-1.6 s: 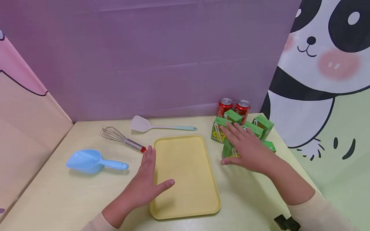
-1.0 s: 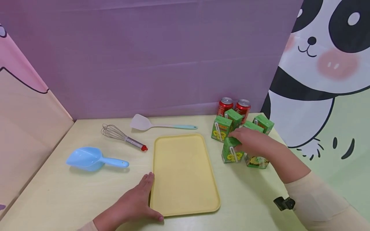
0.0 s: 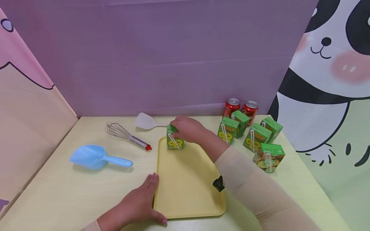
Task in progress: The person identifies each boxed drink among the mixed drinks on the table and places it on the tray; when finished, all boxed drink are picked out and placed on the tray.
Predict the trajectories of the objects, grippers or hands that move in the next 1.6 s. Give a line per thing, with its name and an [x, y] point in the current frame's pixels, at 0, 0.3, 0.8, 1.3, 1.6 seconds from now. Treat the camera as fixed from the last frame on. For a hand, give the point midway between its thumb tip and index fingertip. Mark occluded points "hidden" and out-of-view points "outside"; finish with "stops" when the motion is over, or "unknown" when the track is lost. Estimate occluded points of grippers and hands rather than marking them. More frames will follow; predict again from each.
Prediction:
right hand: [180, 132] [176, 132] [190, 124] [230, 124] [229, 124]

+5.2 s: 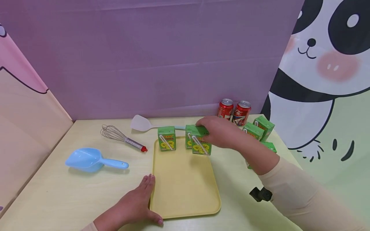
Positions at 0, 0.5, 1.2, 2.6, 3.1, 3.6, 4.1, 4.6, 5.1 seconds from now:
green juice box: [201, 141] [171, 156] [167, 158] stops
green pineapple drink box: [268, 148] [268, 148] [268, 148] [256, 156] [224, 147] [199, 154] stops
green juice box: [253, 132] [253, 132] [253, 132] [253, 132] [253, 132] [253, 132] [253, 132] [253, 132] [249, 139]
right hand: [205, 133] [178, 147] [178, 144] [257, 148] [229, 140] [204, 146] [200, 147] [233, 122] [255, 129]

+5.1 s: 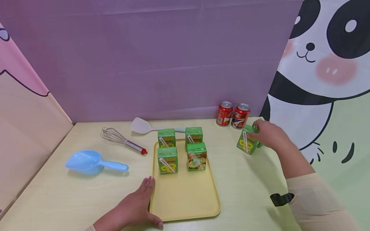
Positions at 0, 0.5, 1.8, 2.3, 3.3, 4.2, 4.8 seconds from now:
green juice box: [248, 140] [248, 140] [211, 168] [179, 178] [168, 183] stops
right hand: [254, 131] [255, 133] [218, 160] [186, 169] [182, 165] [253, 114] [266, 126]

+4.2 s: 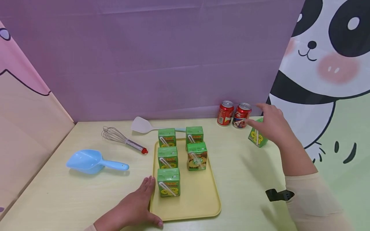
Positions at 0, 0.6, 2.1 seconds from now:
green juice box: [258, 135] [260, 133] [236, 148]
right hand: [254, 113] [267, 126] [240, 143]

